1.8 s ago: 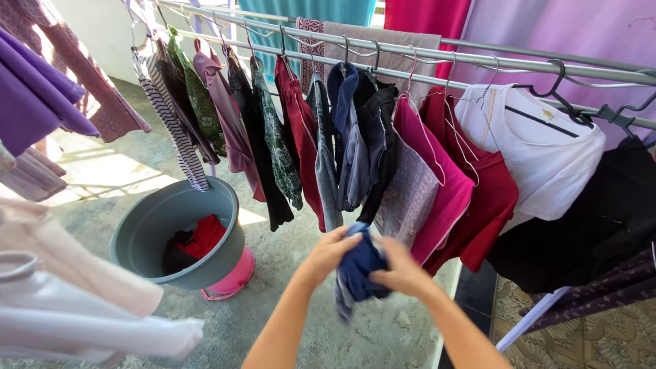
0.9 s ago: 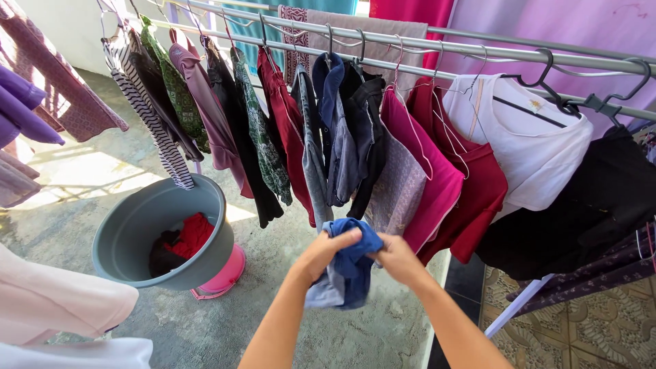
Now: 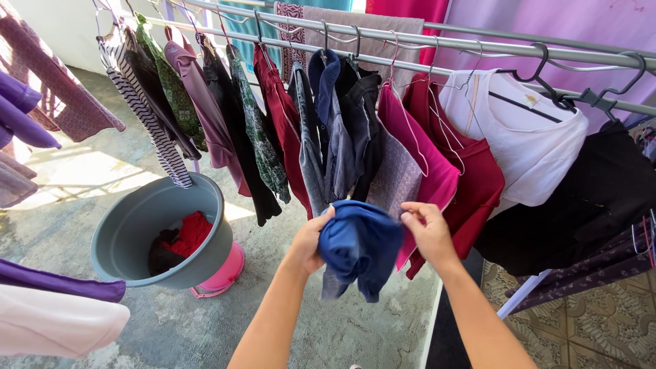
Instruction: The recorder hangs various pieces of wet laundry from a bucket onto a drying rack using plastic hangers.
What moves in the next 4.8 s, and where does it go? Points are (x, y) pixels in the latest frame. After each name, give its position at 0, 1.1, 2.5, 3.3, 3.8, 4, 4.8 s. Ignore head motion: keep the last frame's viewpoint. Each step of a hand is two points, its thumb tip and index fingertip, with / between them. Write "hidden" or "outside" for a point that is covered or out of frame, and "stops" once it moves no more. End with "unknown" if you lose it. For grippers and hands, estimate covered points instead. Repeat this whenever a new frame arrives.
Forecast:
blue boxer shorts: (359, 246) (331, 244) (363, 252) (347, 189) (345, 221) (354, 268) (384, 261)
left hand: (334, 209)/(352, 216) (319, 261)/(281, 249) (316, 227)/(320, 223) (275, 205)/(260, 194) (275, 251)/(265, 257) (326, 246)/(321, 226) (401, 198)/(400, 197)
right hand: (408, 214)/(405, 210) (352, 201)/(341, 194) (399, 240)/(383, 238) (426, 219)/(426, 193) (420, 202)/(411, 198) (386, 211)/(374, 215) (396, 247)/(400, 235)

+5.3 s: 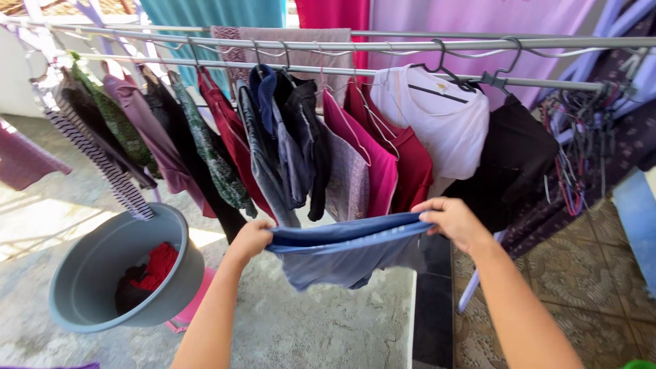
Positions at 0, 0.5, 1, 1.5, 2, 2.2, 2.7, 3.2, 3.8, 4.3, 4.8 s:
blue boxer shorts: (346, 251) (375, 222) (389, 268) (478, 271) (532, 239) (551, 227) (537, 221) (539, 226) (513, 233) (520, 238) (575, 214)
thin purple hanger: hidden hidden hidden hidden hidden hidden (606, 160) (630, 163) (625, 252) outside (604, 188)
left hand: (268, 235)/(272, 231) (313, 178)/(309, 171) (355, 227)/(356, 211) (463, 243)/(465, 244) (531, 203)/(530, 206) (540, 196)/(539, 198) (548, 185)/(544, 187) (548, 181)/(546, 183) (536, 181)/(533, 186) (561, 190)/(554, 193) (559, 129)/(562, 128)
right hand: (421, 217)/(414, 212) (466, 231)/(467, 221) (483, 250)/(476, 241) (503, 243)/(501, 234) (578, 185)/(573, 179) (576, 181)/(574, 181) (605, 175)/(603, 173) (629, 173)/(630, 169) (639, 245)/(650, 234) outside outside

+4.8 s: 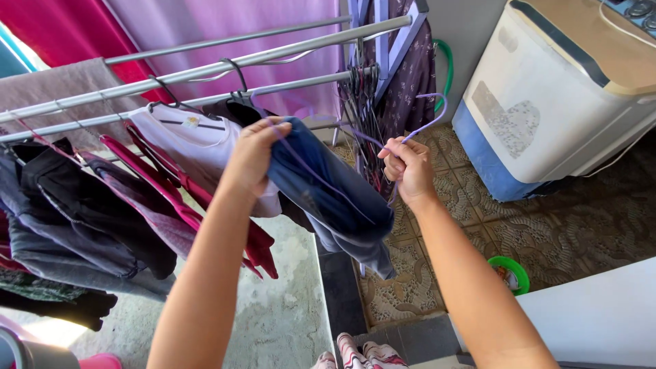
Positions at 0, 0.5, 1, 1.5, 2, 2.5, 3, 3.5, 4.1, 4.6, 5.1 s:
blue boxer shorts: (333, 200) (308, 214) (332, 219) (309, 208) (312, 199) (333, 192) (348, 194) (463, 195) (315, 152) (299, 126) (299, 126)
thin purple hanger: (354, 164) (345, 177) (321, 176) (314, 163) (305, 158) (308, 149) (350, 159) (435, 147) (312, 119) (300, 96) (300, 96)
white T-shirt: (195, 146) (195, 146) (195, 146) (195, 146) (195, 146) (195, 146) (195, 146) (195, 146) (195, 146) (222, 154) (309, 204)
black plastic hanger: (182, 111) (182, 111) (182, 111) (182, 111) (182, 111) (182, 111) (182, 111) (182, 111) (182, 111) (182, 99) (289, 154)
left hand: (286, 128)/(292, 124) (228, 167)/(230, 163) (259, 170)/(252, 168) (296, 163)/(286, 169) (280, 156)/(262, 175) (281, 148)/(266, 169) (304, 151)/(297, 155) (315, 157)/(306, 143) (256, 161)/(250, 145) (201, 155)/(179, 143) (261, 152)/(265, 150)
right hand: (397, 139)/(390, 153) (352, 157)/(362, 166) (316, 160)/(335, 161) (324, 149)/(334, 149) (413, 148)/(407, 139) (390, 143)/(387, 124) (391, 156)/(382, 149) (475, 146)/(459, 144) (326, 119)/(329, 113) (210, 97)/(211, 95) (317, 156)/(311, 145)

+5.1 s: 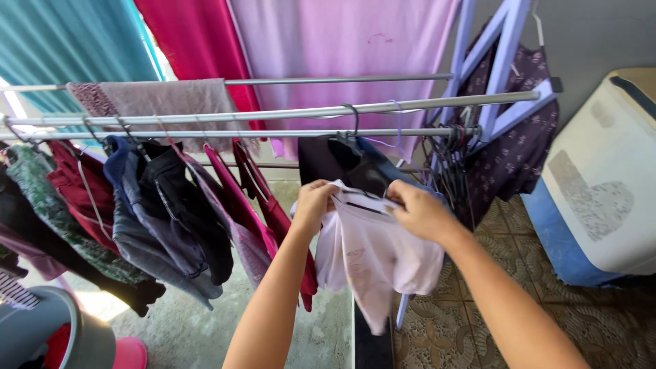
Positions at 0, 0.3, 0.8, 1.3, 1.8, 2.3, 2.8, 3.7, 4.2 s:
white T-shirt: (374, 251) (364, 246) (369, 237) (381, 238) (390, 245) (386, 238) (348, 250) (300, 290) (211, 335)
black plastic hanger: (369, 200) (387, 216) (427, 195) (411, 136) (422, 149) (409, 197) (451, 135) (385, 139) (385, 139)
left hand: (336, 188)/(339, 186) (335, 182)/(335, 184) (306, 190)/(312, 192) (381, 188)/(361, 184) (404, 203)/(399, 202) (381, 189)/(381, 190) (353, 191)/(359, 197) (263, 255)/(283, 248) (221, 312)/(205, 283)
right hand: (396, 206)/(391, 194) (389, 214)/(385, 211) (432, 191)/(422, 194) (435, 148)/(422, 152) (419, 165)/(415, 164) (403, 195)/(394, 194) (466, 133)/(464, 133) (310, 246)/(305, 243) (236, 256)/(230, 265)

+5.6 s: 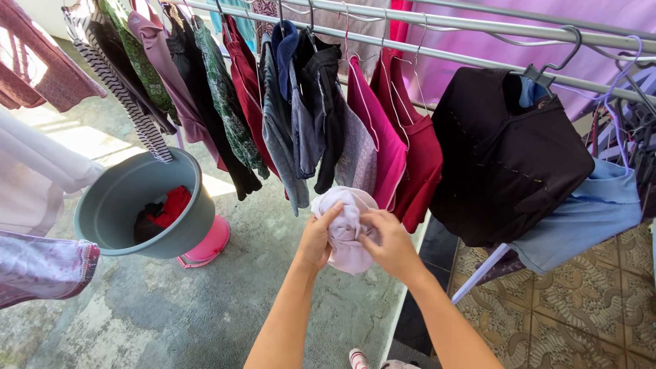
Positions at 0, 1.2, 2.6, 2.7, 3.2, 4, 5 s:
white T-shirt: (346, 228) (353, 235) (375, 229) (367, 218) (336, 217) (327, 189) (370, 215)
left hand: (336, 206)/(344, 201) (346, 202)/(358, 200) (296, 211)/(302, 214) (298, 200)/(306, 204) (318, 190)/(325, 192) (272, 148)/(267, 143) (293, 191)/(293, 187)
right hand: (367, 233)/(366, 216) (378, 226)/(374, 223) (458, 188)/(452, 190) (442, 188)/(441, 183) (380, 180)/(372, 172) (420, 174)/(416, 170) (467, 152)/(468, 149)

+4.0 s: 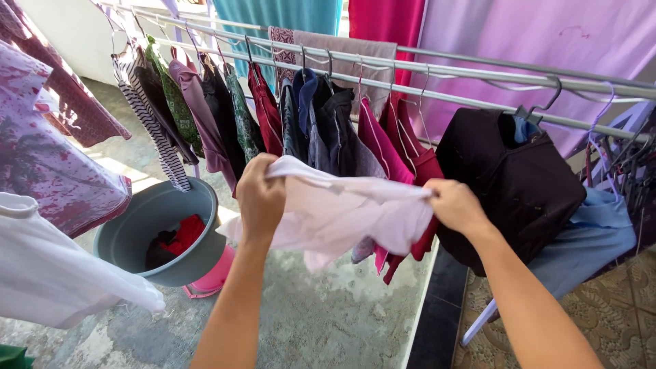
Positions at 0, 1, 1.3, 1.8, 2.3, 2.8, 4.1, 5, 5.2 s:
white T-shirt: (338, 213) (379, 238) (453, 221) (539, 263) (576, 262) (555, 248) (534, 218) (503, 243) (476, 240)
dark gray wide-neck hanger: hidden hidden hidden hidden hidden hidden outside (559, 200) (543, 180)
left hand: (290, 174)/(285, 170) (305, 215)/(306, 212) (376, 208)/(383, 204) (538, 208)/(547, 212) (562, 223)/(568, 225) (559, 215)/(564, 217) (520, 195)/(547, 162) (523, 197)/(527, 168) (517, 185)/(503, 155)
right hand: (425, 201)/(421, 197) (467, 180)/(468, 178) (533, 195)/(532, 201) (612, 250)/(602, 246) (635, 224)/(632, 220) (626, 203)/(629, 205) outside (585, 212)/(586, 192) (528, 246)/(527, 228)

